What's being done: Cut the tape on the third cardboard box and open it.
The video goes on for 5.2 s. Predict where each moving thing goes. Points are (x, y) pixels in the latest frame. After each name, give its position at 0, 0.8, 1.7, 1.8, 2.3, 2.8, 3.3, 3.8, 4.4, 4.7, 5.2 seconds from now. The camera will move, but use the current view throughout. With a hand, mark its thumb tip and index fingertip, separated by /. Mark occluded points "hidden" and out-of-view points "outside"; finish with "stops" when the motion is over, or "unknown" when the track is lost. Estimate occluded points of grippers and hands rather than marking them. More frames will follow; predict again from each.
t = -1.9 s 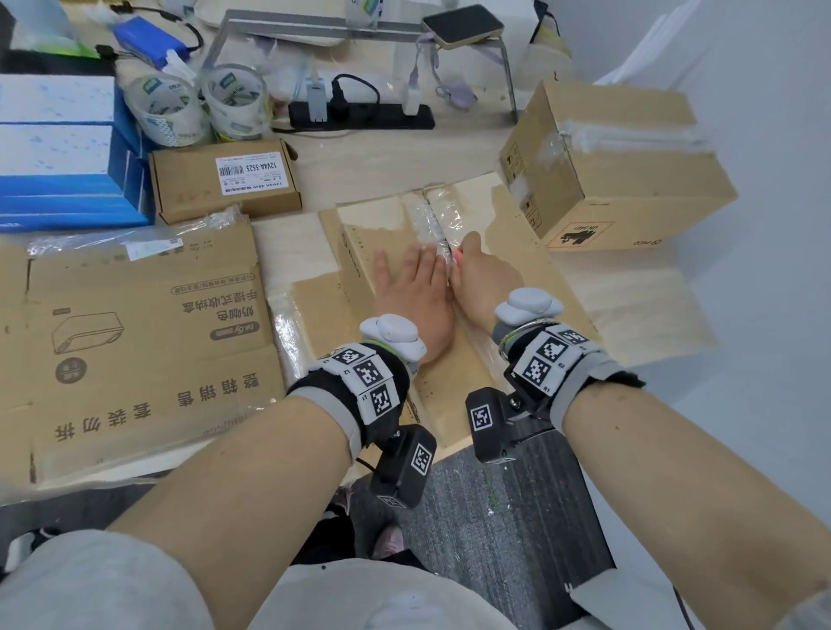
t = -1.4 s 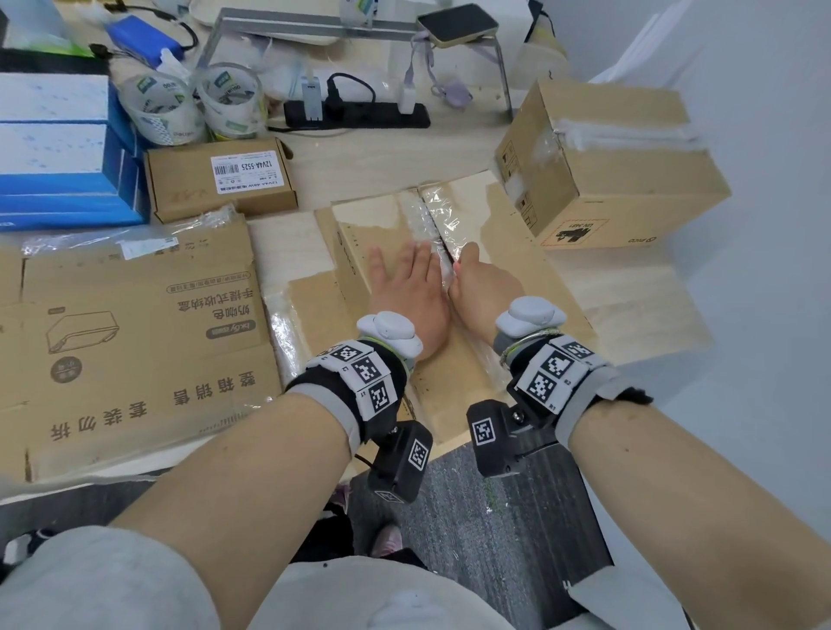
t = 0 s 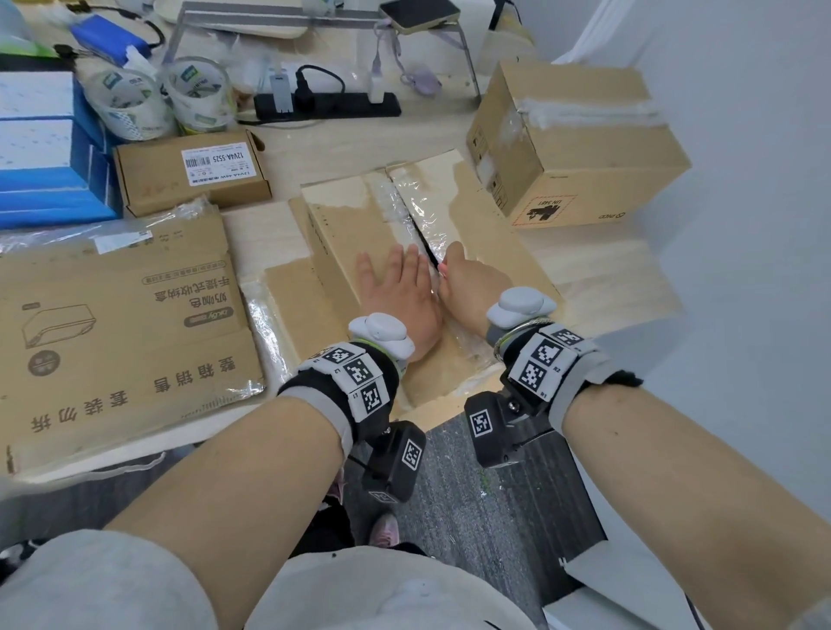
worn cardboard box with torn tape marks: (418, 255) (418, 262) (422, 272) (425, 274) (430, 280) (429, 282) (436, 283) (442, 289) (443, 287) (441, 288) (444, 279)
small pink box cutter: (443, 268) (450, 281) (459, 300) (466, 304) (469, 315) (477, 325) (489, 338) (507, 350) (521, 368) (545, 363) (527, 365)
left hand: (432, 286)/(421, 250) (442, 306)/(428, 267) (448, 326)/(431, 284) (448, 327)/(431, 285) (463, 340)/(454, 300) (460, 341)/(450, 299) (466, 343)/(473, 299) (491, 367)/(491, 315) (477, 368)/(487, 319) (480, 369)/(477, 330) (482, 380)/(482, 328)
right hand: (444, 272)/(451, 264) (454, 288)/(461, 277) (470, 304)/(474, 288) (473, 310)/(477, 289) (475, 322)/(483, 305) (486, 331)/(492, 315) (494, 343)/(500, 331) (503, 353)/(509, 346) (514, 368)/(524, 365) (538, 363)/(545, 361) (519, 362)/(521, 357)

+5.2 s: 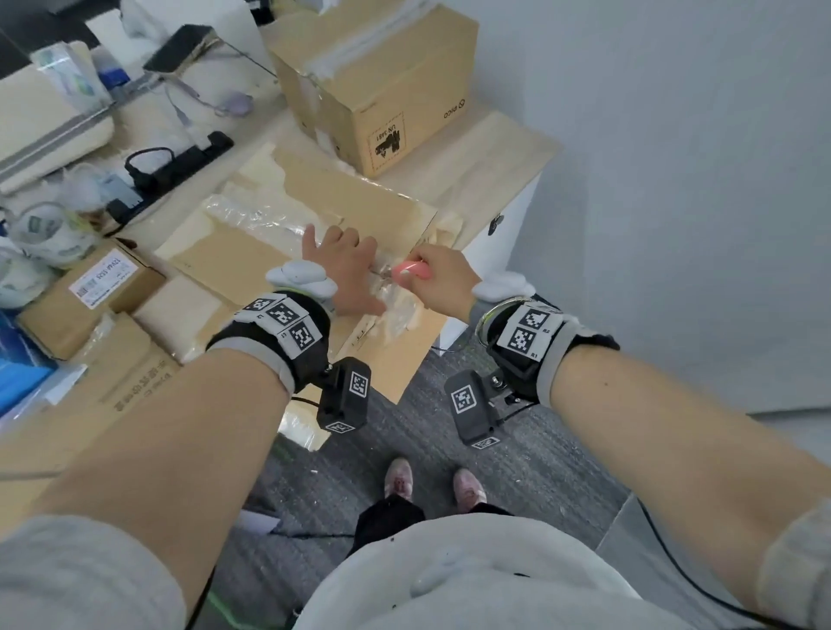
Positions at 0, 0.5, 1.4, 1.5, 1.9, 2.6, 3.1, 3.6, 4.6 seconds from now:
worn cardboard box with torn tape marks: (301, 247) (316, 253) (320, 270) (319, 270) (320, 266) (327, 260) (328, 259) (330, 260) (335, 261)
small pink box cutter: (412, 271) (405, 279) (404, 293) (403, 293) (403, 292) (421, 271) stops
left hand: (387, 306)/(364, 266) (367, 283)/(363, 273) (377, 284)/(377, 282) (378, 283)/(379, 281) (377, 273)/(379, 275) (374, 257)/(401, 209) (376, 275)/(426, 227) (381, 272)/(427, 234) (398, 268)/(435, 223)
right hand: (401, 273)/(405, 268) (402, 278)/(406, 273) (395, 289)/(408, 291) (396, 289)/(409, 290) (393, 289)/(403, 299) (420, 272)/(428, 270) (413, 268)/(421, 279) stops

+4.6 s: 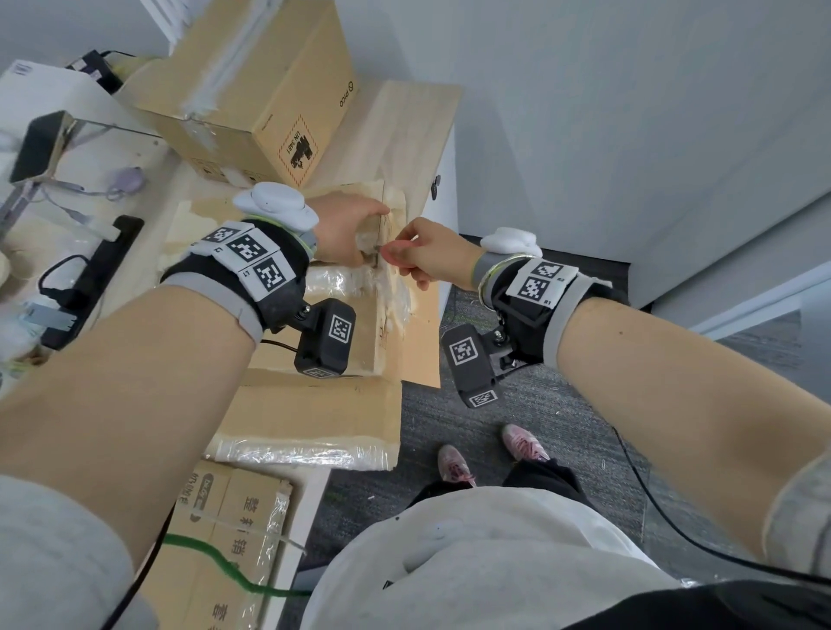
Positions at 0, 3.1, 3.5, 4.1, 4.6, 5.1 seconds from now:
worn cardboard box with torn tape marks: (309, 282) (326, 330) (330, 323) (341, 289) (344, 318) (291, 328)
small pink box cutter: (395, 251) (301, 313) (313, 372) (371, 289) (384, 311) (340, 320)
right hand: (384, 251)/(397, 257) (359, 413)/(291, 320) (411, 432)/(310, 375) (417, 385)/(356, 285) (458, 392)/(367, 323) (430, 378)/(326, 330)

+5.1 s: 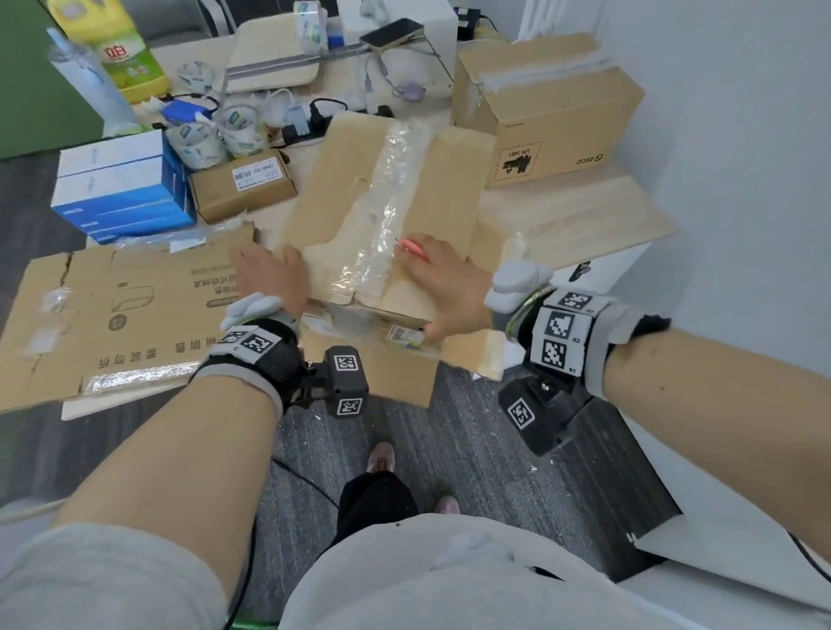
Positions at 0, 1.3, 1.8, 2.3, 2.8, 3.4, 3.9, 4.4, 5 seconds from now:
worn cardboard box with torn tape marks: (387, 227) (395, 196) (390, 192) (386, 198) (377, 196) (382, 193) (387, 186) (399, 193) (408, 203)
small pink box cutter: (413, 248) (459, 218) (448, 243) (448, 249) (440, 253) (432, 250) (424, 253) (464, 245) (457, 240)
left hand: (284, 248)/(254, 256) (400, 229)/(419, 216) (419, 231)/(422, 230) (428, 226)/(421, 226) (424, 222)/(426, 227) (423, 223)/(427, 227) (432, 217)/(427, 220) (435, 202)/(455, 187) (428, 236)/(470, 209)
right hand: (420, 336)/(400, 246) (464, 222)/(455, 192) (444, 239)/(449, 234) (445, 243)/(450, 243) (443, 247)/(444, 248) (444, 257)/(431, 259) (428, 252)/(417, 262) (470, 243)/(466, 245) (466, 242)/(457, 243)

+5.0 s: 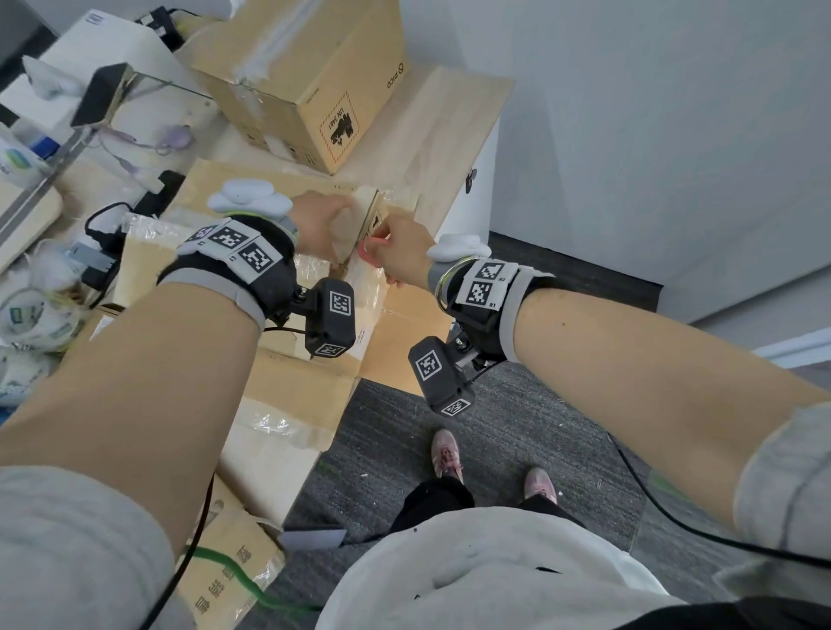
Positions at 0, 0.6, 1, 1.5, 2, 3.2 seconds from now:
worn cardboard box with torn tape marks: (292, 253) (285, 257) (285, 260) (275, 257) (233, 250) (242, 281)
small pink box cutter: (373, 249) (366, 249) (366, 248) (359, 258) (348, 202) (178, 454)
left hand: (340, 267)/(351, 209) (336, 254)/(352, 214) (338, 252)/(352, 208) (339, 247)/(339, 206) (294, 193)/(307, 212) (145, 460)/(144, 462)
right hand: (383, 245)/(375, 252) (372, 243)/(371, 261) (371, 242)/(371, 260) (362, 254)/(366, 261) (363, 191)/(363, 183) (168, 310)/(192, 241)

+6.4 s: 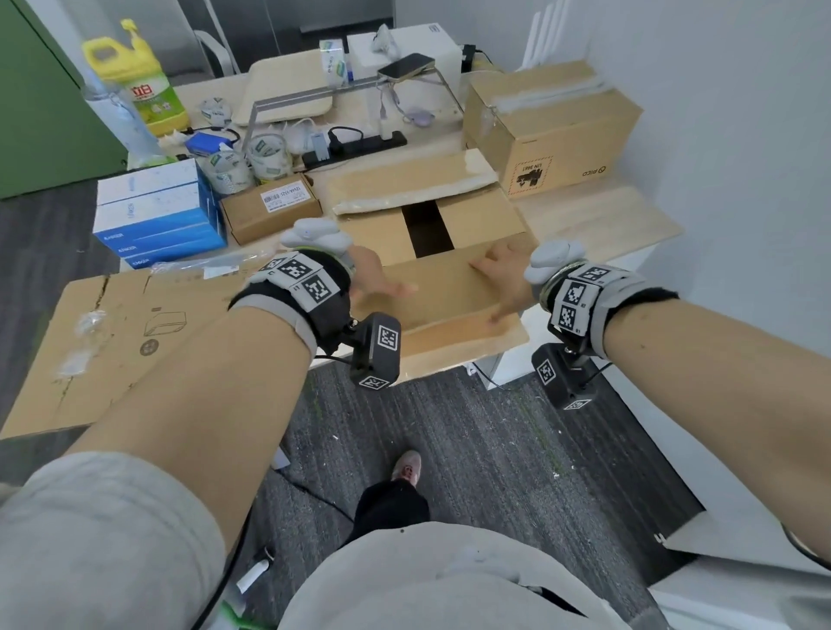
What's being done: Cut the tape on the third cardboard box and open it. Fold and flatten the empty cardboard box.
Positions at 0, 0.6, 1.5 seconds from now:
worn cardboard box with torn tape marks: (422, 253) (422, 250) (427, 232)
left hand: (409, 289)/(367, 289) (400, 279)/(379, 278) (364, 150)/(359, 144)
right hand: (480, 319)/(478, 262) (463, 271)/(466, 260) (413, 112)/(416, 123)

